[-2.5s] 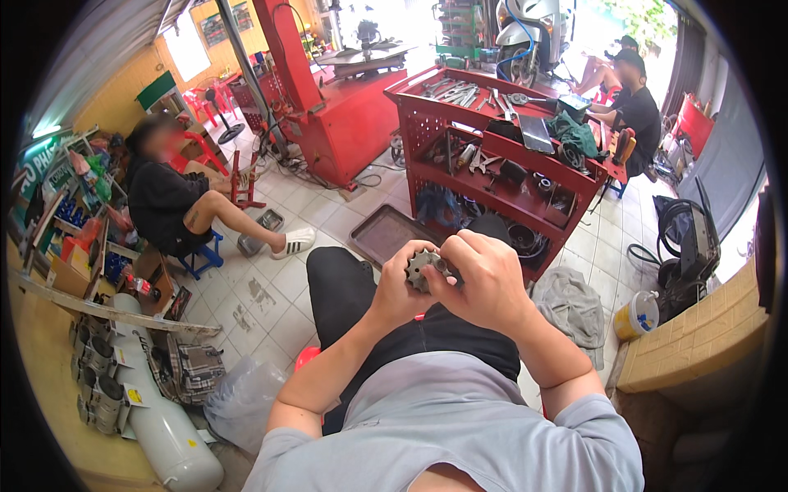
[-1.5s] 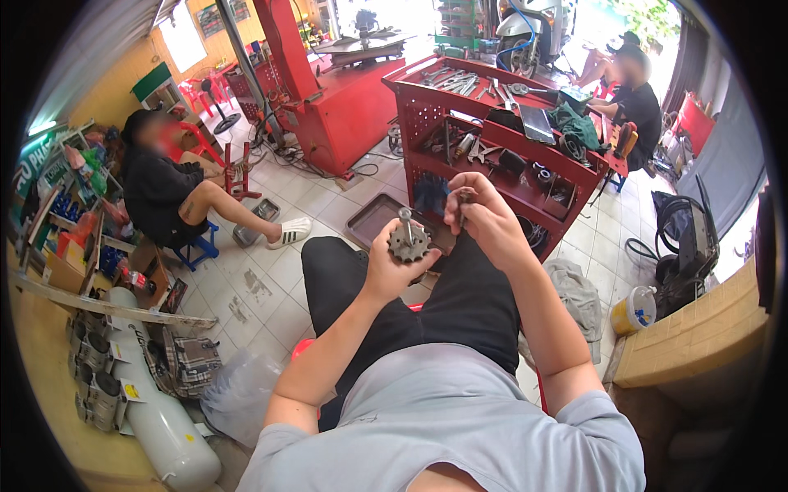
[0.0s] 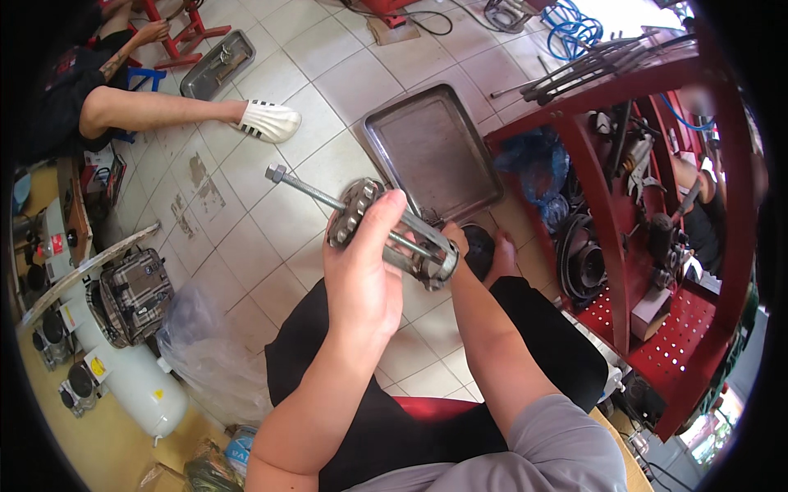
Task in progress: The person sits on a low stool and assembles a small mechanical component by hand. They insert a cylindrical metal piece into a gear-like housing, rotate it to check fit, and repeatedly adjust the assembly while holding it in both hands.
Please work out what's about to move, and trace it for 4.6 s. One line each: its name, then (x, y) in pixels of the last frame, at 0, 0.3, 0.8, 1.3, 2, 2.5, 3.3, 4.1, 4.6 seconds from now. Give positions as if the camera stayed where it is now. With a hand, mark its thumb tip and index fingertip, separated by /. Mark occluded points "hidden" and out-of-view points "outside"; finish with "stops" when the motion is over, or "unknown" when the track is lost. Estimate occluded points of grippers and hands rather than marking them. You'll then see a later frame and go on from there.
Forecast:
toothed metal gear housing: (392, 234) (389, 223) (430, 221) outside outside outside outside stops
long silver hex bolt: (304, 188) (302, 176) (407, 178) outside outside outside outside stops
left hand: (392, 193)/(384, 192) (389, 187)/(382, 185) (479, 223)/(446, 196) outside outside outside outside outside outside
right hand: (436, 231)/(446, 230) (442, 233)/(442, 232) (510, 214)/(509, 208) outside outside outside outside outside outside

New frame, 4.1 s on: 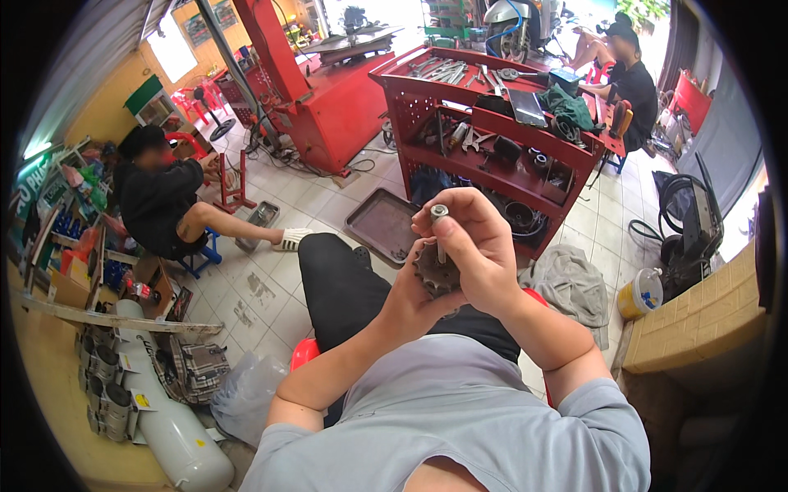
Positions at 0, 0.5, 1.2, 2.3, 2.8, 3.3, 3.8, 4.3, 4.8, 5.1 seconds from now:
long silver hex bolt: (440, 218) (442, 223) (440, 221) (441, 230) stops
right hand: (441, 224)/(431, 200) (443, 226)/(433, 208) (433, 239)/(438, 217) (441, 240)/(439, 214) (442, 246)/(442, 214) (444, 245)/(438, 218) stops

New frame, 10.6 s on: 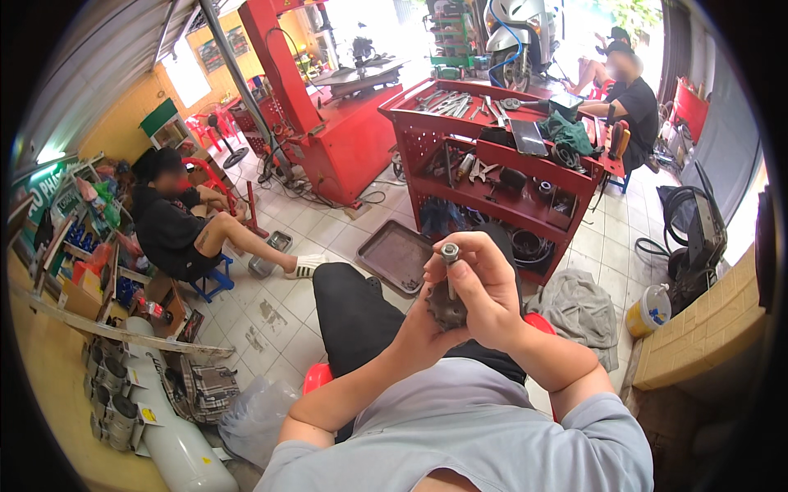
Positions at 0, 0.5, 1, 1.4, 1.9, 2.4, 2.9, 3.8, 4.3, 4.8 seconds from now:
long silver hex bolt: (451, 258) (454, 263) (453, 258) (452, 255) (454, 261) (451, 260) (450, 262) (466, 266) stops
right hand: (453, 271)/(441, 239) (450, 272)/(444, 245) (452, 275)/(442, 243) (455, 271)/(446, 238) (455, 269)/(441, 240) (460, 265)/(442, 241) (451, 275)/(442, 254) (449, 277)/(457, 253) (454, 280)/(459, 245) (454, 277)/(454, 254)

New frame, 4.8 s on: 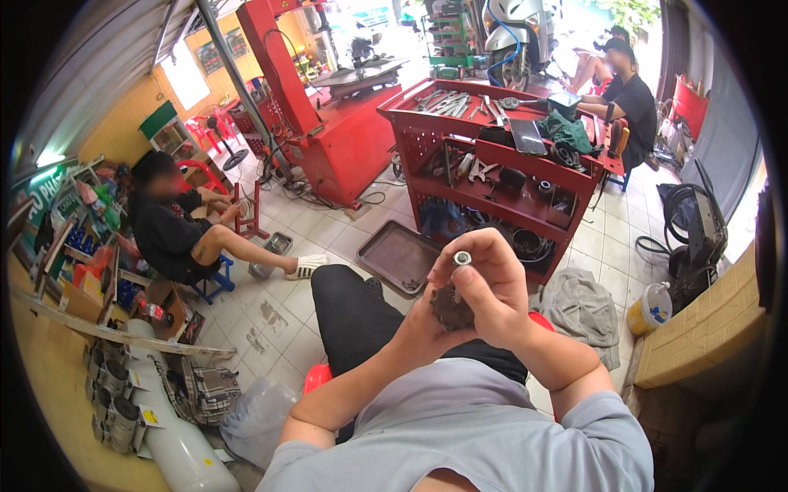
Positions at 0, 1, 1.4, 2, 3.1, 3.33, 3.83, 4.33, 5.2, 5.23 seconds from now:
long silver hex bolt: (462, 262) (473, 256) (472, 254) (455, 267) (445, 267) stops
right hand: (452, 278)/(451, 255) (459, 273)/(465, 237) (465, 264)/(460, 240) (448, 277)/(444, 251) (445, 279)/(441, 257) (449, 277)/(436, 257) (443, 282)/(435, 259) (442, 288)/(447, 242) (441, 282)/(438, 257) (444, 280)/(438, 259)

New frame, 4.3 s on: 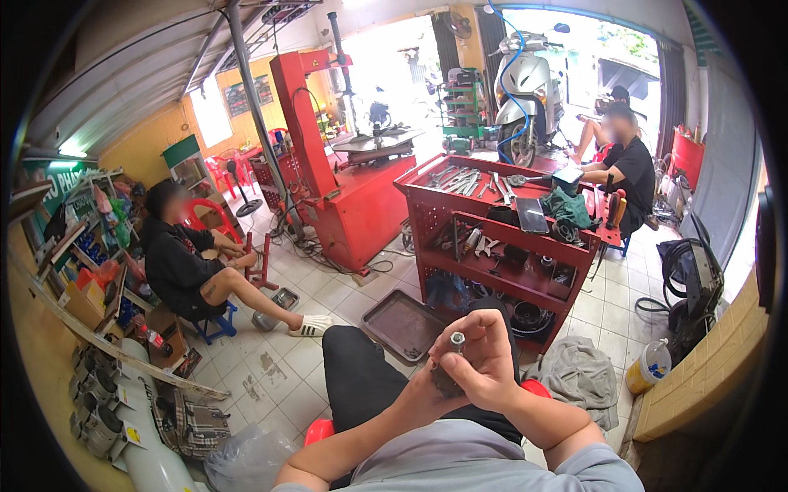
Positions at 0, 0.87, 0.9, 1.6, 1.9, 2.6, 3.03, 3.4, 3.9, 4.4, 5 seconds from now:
right hand: (448, 357)/(455, 318) (448, 351)/(446, 330) (450, 349)/(446, 332) (446, 356)/(445, 330) (450, 353)/(445, 334) (452, 350)/(440, 331) (451, 352)/(443, 331) (450, 351)/(443, 314) (452, 351)/(446, 324) (449, 349)/(443, 326) (458, 347)/(439, 329)

